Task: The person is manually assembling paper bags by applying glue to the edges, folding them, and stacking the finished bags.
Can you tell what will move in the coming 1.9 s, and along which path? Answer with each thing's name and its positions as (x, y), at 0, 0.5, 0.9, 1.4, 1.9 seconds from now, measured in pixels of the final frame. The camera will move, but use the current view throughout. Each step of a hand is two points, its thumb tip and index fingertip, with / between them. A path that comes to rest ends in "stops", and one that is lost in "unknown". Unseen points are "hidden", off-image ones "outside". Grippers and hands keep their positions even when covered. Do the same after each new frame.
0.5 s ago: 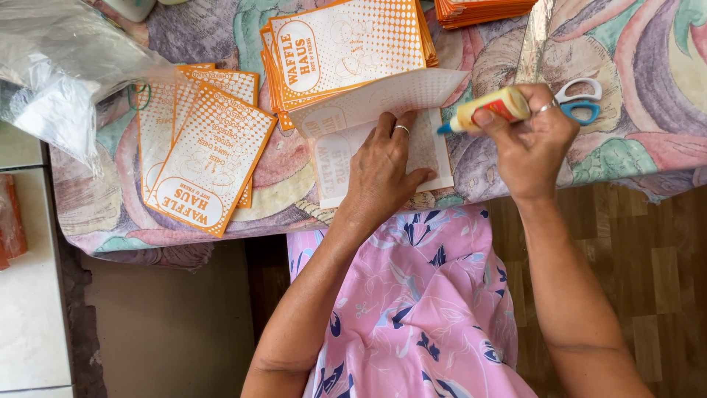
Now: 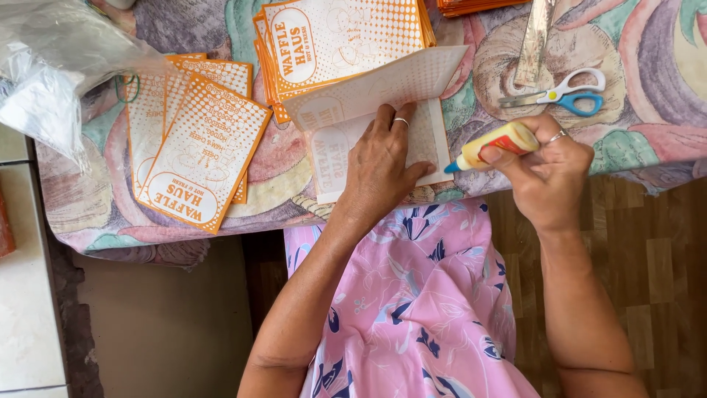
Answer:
yellow glue bottle with blue tip: (496, 146) (490, 161) (398, 185) (500, 136) (510, 110)
orange and white Waffle Haus paper bag: (373, 119) (373, 118) (370, 112) (365, 127) (376, 148)
left hand: (432, 169)/(410, 105) (417, 146)/(407, 117) (414, 125)/(414, 122) (411, 169)/(420, 169) (351, 210)/(353, 205)
right hand: (487, 144)/(507, 135) (484, 158)/(505, 153) (395, 186)/(411, 177) (509, 126)/(532, 103) (490, 141)/(487, 142)

